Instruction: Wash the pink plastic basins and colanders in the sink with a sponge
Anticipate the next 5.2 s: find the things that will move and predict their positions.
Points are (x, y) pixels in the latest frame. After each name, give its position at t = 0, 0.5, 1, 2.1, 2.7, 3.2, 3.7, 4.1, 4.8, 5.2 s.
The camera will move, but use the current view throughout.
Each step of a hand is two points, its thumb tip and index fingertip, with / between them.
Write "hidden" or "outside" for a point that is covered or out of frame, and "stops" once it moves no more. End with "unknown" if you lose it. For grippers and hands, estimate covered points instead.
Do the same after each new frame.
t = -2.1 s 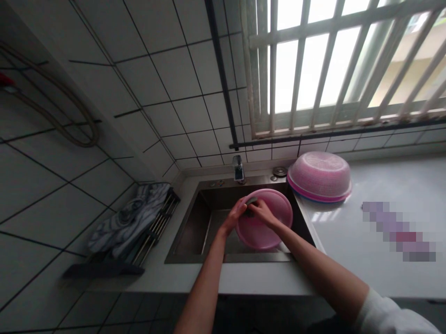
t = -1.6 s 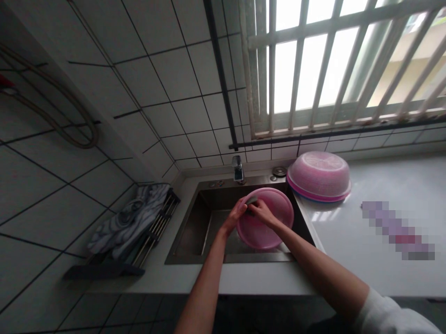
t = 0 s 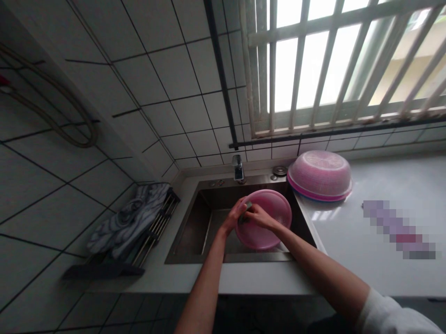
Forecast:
right hand: (243, 213)/(243, 216) (249, 204)/(247, 206) (245, 209)/(245, 212) (245, 210)/(244, 213) (247, 207)/(245, 207) (244, 214)/(241, 213) (245, 210)/(243, 211) stops

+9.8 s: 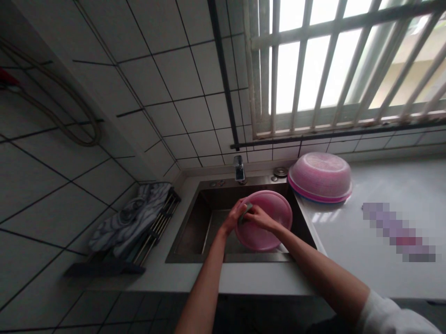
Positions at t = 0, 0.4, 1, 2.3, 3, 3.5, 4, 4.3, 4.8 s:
gray-green sponge: (246, 211) (249, 207) (251, 203) (250, 206) (254, 201) (251, 205) (251, 206) (247, 209) (243, 214)
right hand: (244, 213)/(242, 214) (244, 213)/(242, 214) (247, 208)/(245, 209) (245, 213)/(245, 215) (249, 205)/(248, 206) (247, 208)/(244, 207) (247, 209)/(245, 209) (243, 216)/(241, 216) (243, 217)/(242, 219)

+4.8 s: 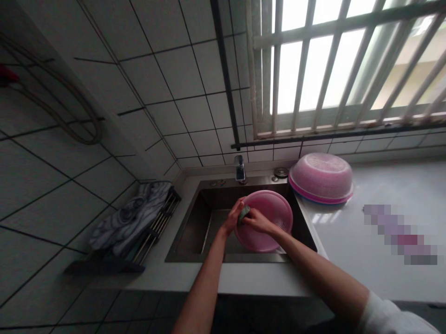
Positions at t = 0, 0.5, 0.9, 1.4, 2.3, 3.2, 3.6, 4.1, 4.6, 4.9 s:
gray-green sponge: (243, 213) (250, 204) (252, 203) (254, 200) (245, 211) (247, 209) (245, 211) (248, 208) (251, 202) (252, 204)
right hand: (243, 217)/(242, 218) (247, 209)/(245, 210) (248, 208)/(246, 208) (251, 206)/(248, 205) (244, 215)/(243, 217) (244, 215)/(242, 214) (243, 215)/(243, 216) (245, 211)/(244, 213) (246, 209)/(244, 211) (248, 206)/(246, 208)

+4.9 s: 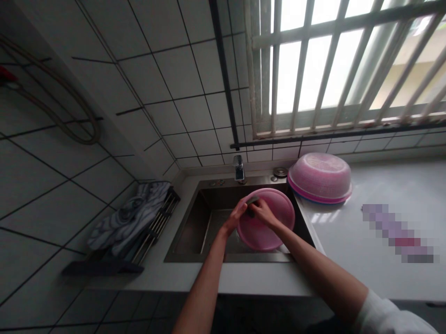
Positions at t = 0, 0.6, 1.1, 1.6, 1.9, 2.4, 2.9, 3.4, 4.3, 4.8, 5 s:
gray-green sponge: (252, 204) (243, 215) (249, 206) (251, 203) (250, 203) (249, 205) (242, 214) (251, 204) (249, 204) (243, 214) (252, 202)
right hand: (247, 206)/(245, 209) (242, 217)/(241, 219) (245, 211)/(243, 212) (247, 209)/(245, 209) (246, 210)/(245, 211) (245, 211)/(243, 211) (242, 218)/(241, 219) (247, 210)/(244, 210) (245, 210)/(245, 211) (242, 219)/(241, 220) (247, 208)/(245, 210)

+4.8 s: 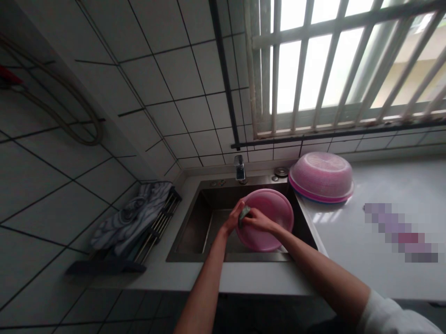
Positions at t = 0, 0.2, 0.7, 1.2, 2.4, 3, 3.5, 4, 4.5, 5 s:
gray-green sponge: (244, 213) (254, 201) (249, 206) (244, 213) (250, 203) (252, 202) (254, 199) (246, 210) (242, 218) (251, 203)
right hand: (243, 219)/(242, 219) (248, 208)/(246, 209) (246, 212)/(244, 212) (244, 217)/(244, 218) (246, 209)/(246, 211) (247, 207)/(246, 209) (249, 206)/(248, 207) (245, 212)/(246, 213) (243, 219)/(241, 219) (247, 210)/(246, 211)

